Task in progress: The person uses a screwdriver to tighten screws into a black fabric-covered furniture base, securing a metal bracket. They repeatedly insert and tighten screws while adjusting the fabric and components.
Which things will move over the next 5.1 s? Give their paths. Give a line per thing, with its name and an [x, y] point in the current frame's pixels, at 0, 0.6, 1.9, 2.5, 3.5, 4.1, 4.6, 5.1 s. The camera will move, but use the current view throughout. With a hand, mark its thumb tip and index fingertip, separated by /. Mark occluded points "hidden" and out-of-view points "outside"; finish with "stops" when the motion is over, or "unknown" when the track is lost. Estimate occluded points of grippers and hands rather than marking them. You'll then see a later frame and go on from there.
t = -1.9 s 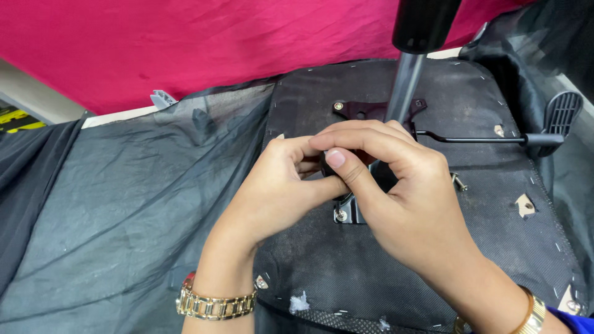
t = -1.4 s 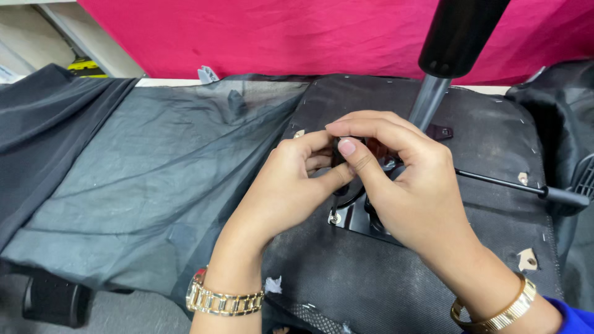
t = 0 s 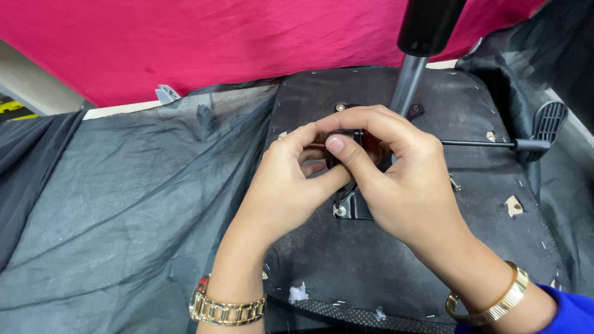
black and red screwdriver: [337, 164] [341, 160] [336, 158] [333, 165] [338, 155] [361, 142] [371, 127] [337, 152]
left hand: [353, 165]/[348, 128] [353, 166]/[349, 136] [350, 151]/[341, 137] [352, 162]/[335, 145] [365, 159]/[348, 133] [369, 162]/[359, 129] [354, 221]/[349, 206] [343, 229]/[342, 221]
right hand: [334, 144]/[326, 129] [338, 143]/[330, 130] [322, 129]/[330, 116] [317, 145]/[321, 127] [336, 130]/[326, 116] [342, 140]/[342, 110] [372, 104]/[381, 86] [328, 130]/[343, 111]

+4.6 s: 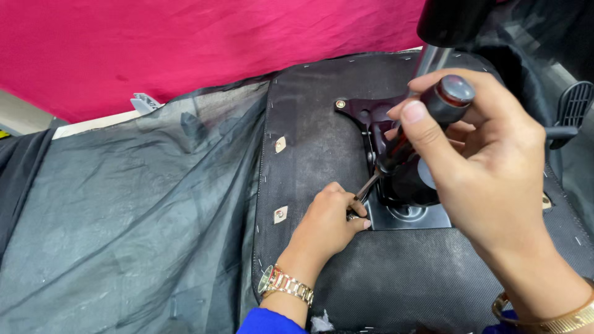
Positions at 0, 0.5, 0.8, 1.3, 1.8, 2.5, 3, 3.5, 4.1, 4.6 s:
black and red screwdriver: [408, 137] [366, 165] [351, 175] [356, 168] [383, 169] [389, 178] [385, 184] [386, 184] [389, 187] [369, 181]
left hand: [371, 228]/[363, 211] [360, 238]/[357, 229] [355, 227]/[352, 220] [363, 220]/[359, 215] [365, 215]/[360, 206] [367, 213]/[361, 204] [365, 214]/[360, 207] stops
right hand: [410, 112]/[417, 90] [354, 142]/[368, 118] [339, 138]/[355, 116] [340, 135]/[353, 114] [359, 137]/[375, 113] [360, 165]/[373, 133] [358, 167]/[371, 137] [359, 168]/[375, 136] [359, 173]/[379, 141] [353, 175]/[348, 133]

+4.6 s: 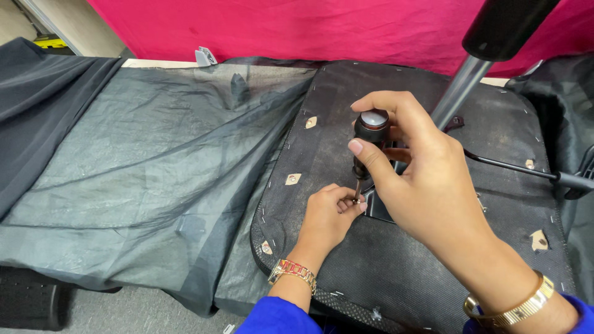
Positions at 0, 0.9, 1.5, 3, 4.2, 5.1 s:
black and red screwdriver: [366, 153] [365, 158] [345, 160] [389, 162] [356, 152] [345, 145]
right hand: [354, 144]/[360, 108] [349, 151]/[355, 115] [319, 159]/[328, 132] [366, 167]/[372, 130] [334, 158]/[337, 124] [329, 136]/[333, 107]

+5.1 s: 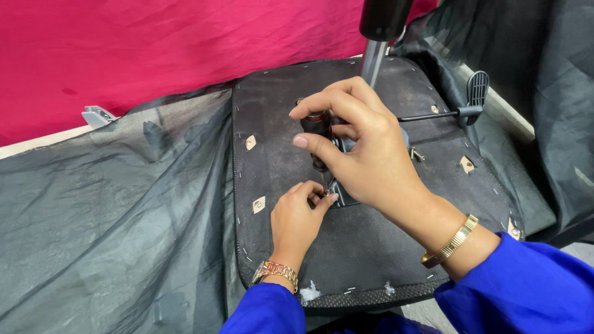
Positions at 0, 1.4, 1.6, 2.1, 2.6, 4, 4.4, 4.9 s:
black and red screwdriver: [318, 144] [311, 150] [294, 148] [305, 151] [314, 143] [366, 106] [390, 107] [418, 113]
small metal screw: [328, 195] [324, 194] [325, 194] [326, 196] [328, 196] [314, 181] [316, 179] [304, 175]
left hand: [336, 198]/[322, 197] [332, 198]/[323, 190] [336, 196]/[321, 198] [336, 202]/[325, 195] [336, 199]/[323, 199] [325, 177]/[314, 180] [324, 175]/[316, 175] [312, 176]/[303, 164]
right hand: [300, 140]/[296, 113] [284, 143]/[281, 112] [285, 142]/[274, 110] [294, 140]/[279, 101] [299, 152]/[297, 106] [365, 109]/[374, 61] [394, 107]/[405, 62] [423, 105]/[445, 62]

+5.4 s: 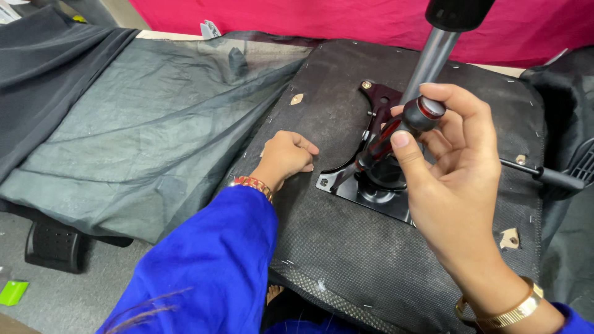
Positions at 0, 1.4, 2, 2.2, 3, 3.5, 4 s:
black and red screwdriver: [390, 137] [278, 137] [169, 161] [167, 163] [131, 175] [148, 164] [131, 173]
left hand: [306, 159]/[313, 152] [309, 148]/[302, 150] [210, 207]/[219, 192] [212, 207]/[216, 194] [217, 208]/[219, 199] [217, 208]/[221, 198] [223, 211]/[218, 206]
right hand: [393, 132]/[425, 83] [271, 138]/[290, 90] [165, 154]/[177, 126] [166, 161]/[177, 129] [117, 161]/[126, 127] [132, 148]/[147, 118] [126, 175]/[116, 136]

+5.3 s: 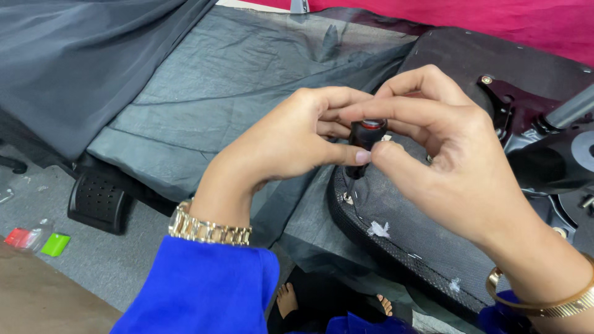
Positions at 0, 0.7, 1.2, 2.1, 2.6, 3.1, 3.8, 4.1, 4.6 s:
small metal screw: [347, 197] [341, 197] [346, 199] [339, 202] [329, 204] [330, 200] [335, 207] [346, 206] [345, 205]
left hand: [368, 163]/[386, 111] [367, 163]/[381, 104] [384, 155]/[390, 108] [370, 150]/[380, 102] [375, 152]/[388, 112] [380, 153]/[382, 117] [384, 155]/[410, 100] [364, 166]/[395, 126] [371, 160]/[389, 118]
right hand: [374, 148]/[351, 113] [361, 132]/[353, 106] [374, 121]/[368, 103] [348, 114]/[357, 97] [349, 113]/[361, 99] [349, 116]/[358, 103] [378, 116]/[376, 95] [345, 124]/[355, 110] [343, 113]/[353, 99]

